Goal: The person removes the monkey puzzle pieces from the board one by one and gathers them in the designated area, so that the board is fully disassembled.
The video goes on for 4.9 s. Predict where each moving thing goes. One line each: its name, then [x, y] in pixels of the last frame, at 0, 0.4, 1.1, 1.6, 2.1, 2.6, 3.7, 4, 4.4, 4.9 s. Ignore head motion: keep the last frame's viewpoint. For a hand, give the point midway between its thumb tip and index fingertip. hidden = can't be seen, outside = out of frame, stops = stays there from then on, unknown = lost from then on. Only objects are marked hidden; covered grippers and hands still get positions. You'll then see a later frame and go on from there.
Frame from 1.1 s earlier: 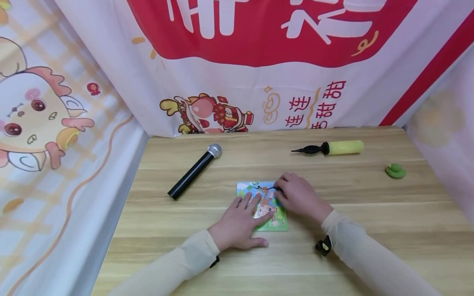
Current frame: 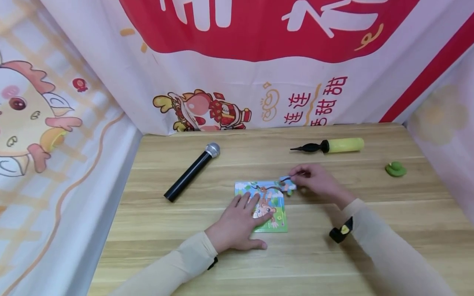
blue puzzle piece with dark branch: [286, 185] [324, 181] [329, 182] [334, 183] stops
blue puzzle piece with monkey tail: [260, 188] [260, 188] [260, 188] [257, 189] [258, 190] [265, 188] [309, 185] stops
right hand: [287, 177] [323, 174] [308, 172] [253, 190] [253, 189] [267, 180] [302, 176] [281, 177] [244, 187] [239, 189]

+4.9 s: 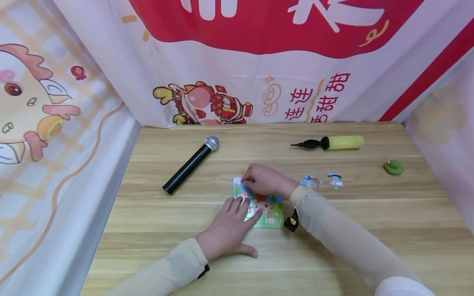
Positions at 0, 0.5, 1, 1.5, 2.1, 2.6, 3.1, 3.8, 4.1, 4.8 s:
monkey puzzle board: [258, 201] [258, 201] [250, 200] [233, 199] stops
blue puzzle piece with green leaves: [241, 185] [242, 184] [254, 179] [276, 183] [276, 182] [276, 183] hidden hidden hidden [277, 182]
puzzle piece with monkey eye and ear: [274, 201] [274, 201] [274, 201] [274, 201] [274, 201] [274, 201] [249, 199] [249, 198] [248, 195] [291, 195]
left hand: [256, 231] [257, 232] [250, 226] [233, 223] [233, 224] [233, 224] [234, 225] [236, 227] stops
right hand: [239, 183] [239, 181] [252, 171] [273, 174] [272, 175] [268, 172] [245, 194] [245, 193] [246, 191] [293, 187]

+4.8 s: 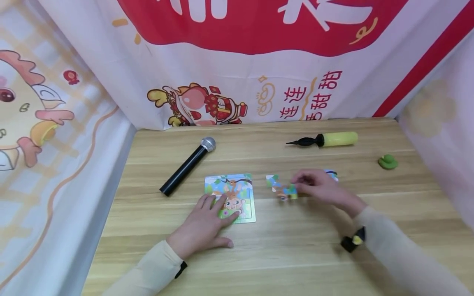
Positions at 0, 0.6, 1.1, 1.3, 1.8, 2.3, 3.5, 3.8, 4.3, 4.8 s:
puzzle piece with monkey eye and ear: [287, 192] [340, 204] stops
puzzle piece with monkey face: [230, 198] [230, 198] [230, 198] [230, 198] [230, 198] [230, 198] [286, 199] [307, 204] stops
right hand: [289, 185] [342, 197] [340, 196] [337, 192] [262, 181] [225, 190] [282, 188] [304, 193] [305, 194] [297, 191]

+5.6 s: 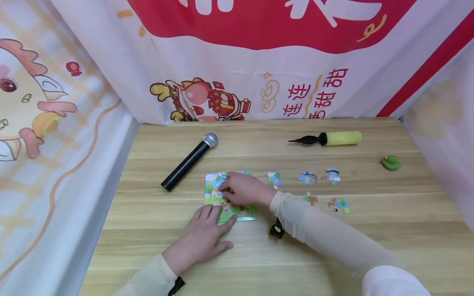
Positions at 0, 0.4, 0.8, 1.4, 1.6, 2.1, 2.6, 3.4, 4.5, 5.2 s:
puzzle piece with small house: [214, 197] [214, 195] [218, 194] [264, 195] [274, 201] [276, 202] [278, 202] hidden hidden [281, 204]
green puzzle corner with monkey hand: [247, 212] [247, 212] [247, 212] [247, 212] [247, 212] [247, 212] [247, 212] [245, 210] [272, 208] [347, 230]
right hand: [217, 192] [217, 192] [217, 191] [264, 188] [273, 195] [276, 196] [276, 193] [240, 200] [267, 197] [342, 219]

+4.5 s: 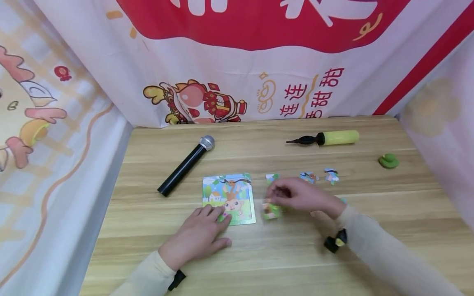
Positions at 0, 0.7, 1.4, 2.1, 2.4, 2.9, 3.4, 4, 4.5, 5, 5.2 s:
green puzzle corner with monkey hand: [271, 211] [347, 231] stops
green puzzle piece with pink flower: [230, 218] [230, 218] [230, 218] [228, 218] [229, 221] [227, 219] [293, 233] [315, 235] [315, 234] hidden hidden
left hand: [228, 229] [229, 229] [229, 229] [214, 231] [215, 230] [214, 232] [215, 232] [215, 232] [215, 232] [212, 232] [212, 232]
right hand: [266, 200] [342, 220] [314, 205] [229, 213] [230, 212] [228, 212] [294, 225] [316, 227] [309, 221] [222, 209] [211, 208]

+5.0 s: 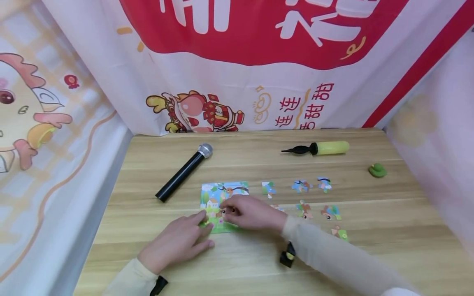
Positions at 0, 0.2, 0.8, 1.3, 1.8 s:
green puzzle corner with yellow flower: [210, 224] [209, 222] [207, 222] [226, 225] [279, 235]
right hand: [220, 213] [209, 213] [208, 212] [224, 216] [274, 227]

